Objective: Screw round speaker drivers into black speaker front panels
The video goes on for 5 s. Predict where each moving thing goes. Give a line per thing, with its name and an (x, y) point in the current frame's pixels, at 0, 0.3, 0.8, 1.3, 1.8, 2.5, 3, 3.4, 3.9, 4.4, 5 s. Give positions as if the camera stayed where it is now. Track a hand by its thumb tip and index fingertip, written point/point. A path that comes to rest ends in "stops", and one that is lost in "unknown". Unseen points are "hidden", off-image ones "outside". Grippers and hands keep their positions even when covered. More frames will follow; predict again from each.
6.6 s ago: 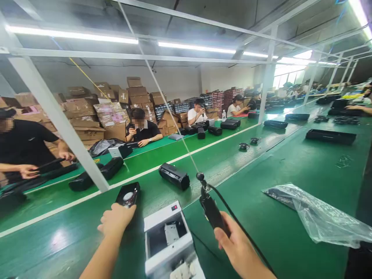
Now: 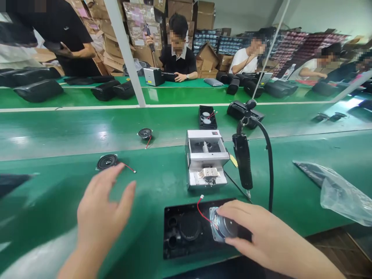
round speaker driver with red wire: (224, 224) (217, 224) (217, 220) stops
round speaker driver with red wire: (108, 163) (110, 163) (110, 163) (115, 208) (132, 240) (155, 241) (179, 242) (193, 223) (193, 221) stops
left hand: (129, 185)/(119, 166) (125, 168)/(106, 158) (119, 164)/(110, 148) (117, 200)/(115, 197) (152, 252)/(133, 244) unknown
right hand: (231, 232)/(217, 215) (224, 227)/(208, 217) (224, 225)/(210, 216) (223, 223)/(210, 216) (219, 231)/(209, 221) (201, 217)/(204, 224) (220, 217)/(218, 225) (220, 227)/(218, 221) (225, 228)/(219, 222) (224, 231)/(219, 221) (223, 233)/(219, 220)

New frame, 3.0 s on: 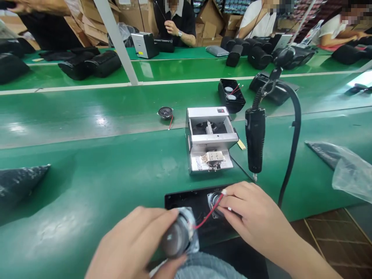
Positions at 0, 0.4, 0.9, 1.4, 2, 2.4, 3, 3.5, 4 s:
black electric screwdriver: (255, 140) (255, 140) (255, 140) (255, 140) (255, 140) (255, 140) (258, 130) (305, 131) (305, 148)
black speaker front panel: (205, 213) (205, 213) (205, 213) (205, 213) (206, 215) (205, 214) (186, 199) (182, 200) (183, 196)
round speaker driver with red wire: (219, 205) (221, 203) (221, 202) (220, 202) (219, 202) (219, 201) (200, 193) stops
round speaker driver with red wire: (179, 233) (194, 208) (195, 207) (196, 206) (194, 205) (194, 204) (179, 188) hidden hidden
left hand: (180, 238)/(184, 213) (180, 220)/(192, 201) (179, 216)/(193, 199) (181, 217)/(195, 198) (184, 236)/(180, 185) (187, 232)/(180, 187) (179, 207)/(191, 196) (196, 194)/(200, 190) (199, 191)/(198, 189)
right hand: (223, 203)/(221, 210) (223, 212)/(220, 206) (228, 212)/(221, 207) (227, 214)/(222, 206) (226, 217)/(222, 205) (226, 215)/(221, 203) (254, 151)/(270, 130) (299, 144)/(279, 134) (306, 161)/(280, 142)

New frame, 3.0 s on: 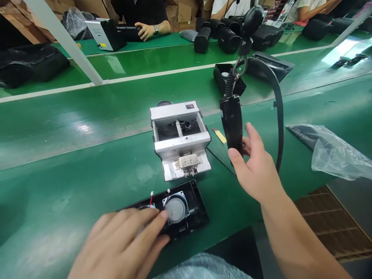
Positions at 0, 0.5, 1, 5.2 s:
black electric screwdriver: (232, 126) (278, 125) (278, 147) (217, 211)
black speaker front panel: (160, 219) (156, 220) (157, 216) (178, 237)
round speaker driver with red wire: (176, 208) (178, 206) (176, 205) (194, 220)
left hand: (152, 230)/(164, 216) (171, 210)/(177, 202) (173, 208)/(176, 201) (195, 231)/(191, 208)
right hand: (230, 150)/(245, 124) (273, 141)/(254, 128) (280, 161)/(254, 139) (285, 229)/(218, 179)

